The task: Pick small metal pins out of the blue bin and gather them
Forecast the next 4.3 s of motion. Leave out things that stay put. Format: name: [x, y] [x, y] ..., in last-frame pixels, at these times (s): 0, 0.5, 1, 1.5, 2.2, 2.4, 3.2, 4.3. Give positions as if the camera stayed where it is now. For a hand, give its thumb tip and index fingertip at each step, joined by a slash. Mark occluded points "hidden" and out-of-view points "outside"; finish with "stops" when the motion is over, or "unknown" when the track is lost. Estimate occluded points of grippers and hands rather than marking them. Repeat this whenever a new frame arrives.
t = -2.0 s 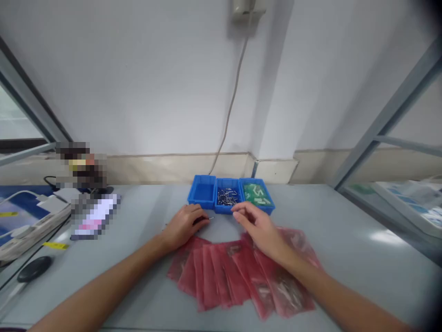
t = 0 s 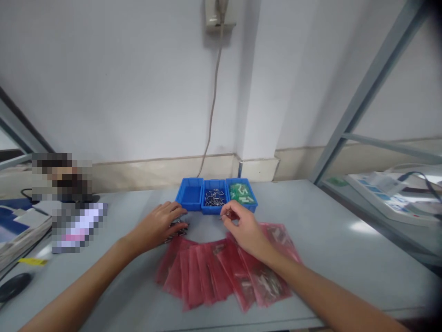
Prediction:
pile of small metal pins: [177, 231] [177, 229] [189, 226] stops
small metal pin: [227, 214] [223, 218] [225, 215] [227, 214] [222, 214] [222, 211] stops
left hand: [186, 225]/[188, 216] [179, 234]/[187, 220] [194, 230]/[190, 223] stops
right hand: [225, 216]/[223, 217] [224, 220]/[221, 221] [224, 217]/[222, 218] [227, 214]/[227, 216] [220, 214]/[221, 216] [220, 211]/[217, 209] stops

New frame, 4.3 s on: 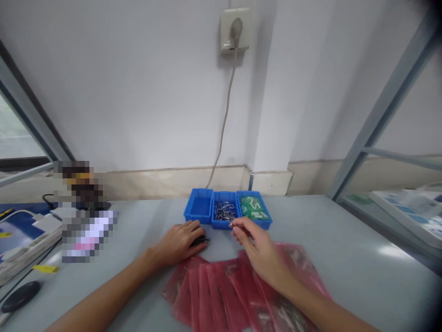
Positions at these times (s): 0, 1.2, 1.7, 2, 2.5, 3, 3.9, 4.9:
right hand: [236, 227]/[230, 228] [233, 227]/[228, 231] [232, 228]/[230, 233] [230, 231]/[230, 235] [231, 226]/[229, 233] [231, 227]/[227, 234] [230, 227]/[230, 234] [227, 228]/[230, 235]

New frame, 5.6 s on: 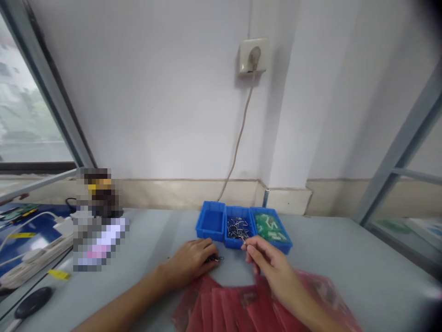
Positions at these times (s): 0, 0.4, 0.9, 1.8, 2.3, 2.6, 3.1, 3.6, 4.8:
small metal pin: hidden hidden hidden hidden hidden hidden hidden [227, 266] [239, 253]
left hand: [217, 264]/[215, 260] [216, 265]/[215, 258] [216, 264]/[214, 259] [217, 263]/[214, 259] [218, 264]/[217, 260] [220, 267]/[221, 264] [221, 268]/[223, 266] [221, 268]/[222, 264] [219, 267]/[221, 263]
right hand: [247, 243]/[243, 251] [243, 249]/[245, 254] [247, 246]/[245, 255] [247, 244]/[249, 258] [239, 258]/[234, 264] [232, 281]/[221, 276] [233, 274]/[223, 272] [233, 274]/[228, 277] [245, 254]/[240, 257]

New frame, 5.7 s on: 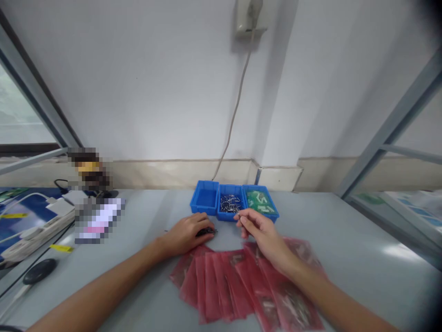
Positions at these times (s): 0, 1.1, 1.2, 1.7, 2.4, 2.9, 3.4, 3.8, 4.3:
right hand: [240, 215]/[236, 219] [242, 212]/[246, 226] [244, 208]/[243, 221] [227, 241]/[218, 242] [226, 242]/[218, 244] [227, 242]/[221, 247] [232, 238]/[232, 243] [235, 236]/[234, 241] [234, 232]/[231, 237]

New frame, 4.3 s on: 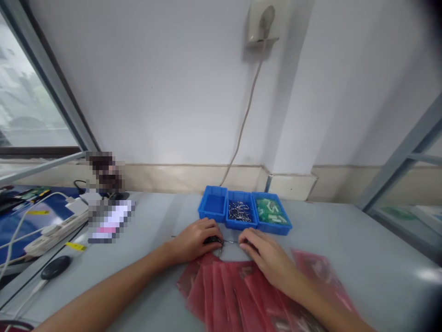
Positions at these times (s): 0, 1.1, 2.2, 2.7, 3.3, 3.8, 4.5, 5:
small metal pin: [233, 242] [244, 224] hidden hidden hidden hidden hidden hidden
small metal pin: hidden hidden hidden hidden [230, 245] [237, 243] [235, 240] [237, 236]
left hand: [222, 246]/[222, 243] [222, 246]/[222, 243] [221, 245]/[222, 242] [221, 244]/[224, 240] [221, 245]/[223, 241] [222, 245]/[222, 244] [225, 257]/[223, 243] [222, 251]/[234, 252]
right hand: [243, 241]/[240, 247] [246, 229]/[244, 233] [248, 222]/[254, 239] [232, 257]/[219, 250] [239, 248]/[237, 256] [244, 244]/[239, 243] [241, 239]/[235, 240] [244, 234]/[238, 237]

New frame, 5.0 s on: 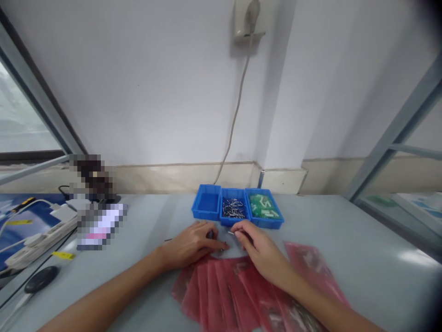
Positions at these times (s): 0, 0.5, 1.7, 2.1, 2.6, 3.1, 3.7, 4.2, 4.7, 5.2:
small metal pin: [231, 232] [233, 229] [233, 229] [237, 222] [243, 213] hidden hidden hidden hidden hidden
left hand: [217, 248]/[228, 249] [218, 247]/[215, 244] [213, 239]/[219, 238] [210, 238]/[220, 237] [208, 239]/[220, 238] [211, 238]/[221, 238] [215, 237]/[209, 236] [217, 242]/[218, 241] [216, 241]/[221, 239] [216, 242]/[217, 242]
right hand: [238, 230]/[232, 234] [241, 226]/[235, 231] [239, 231]/[239, 234] [240, 223]/[235, 230] [246, 216]/[243, 219] [243, 220]/[247, 226] [235, 229]/[232, 229] [226, 254]/[216, 250] [234, 242]/[234, 248] [235, 240]/[234, 244]

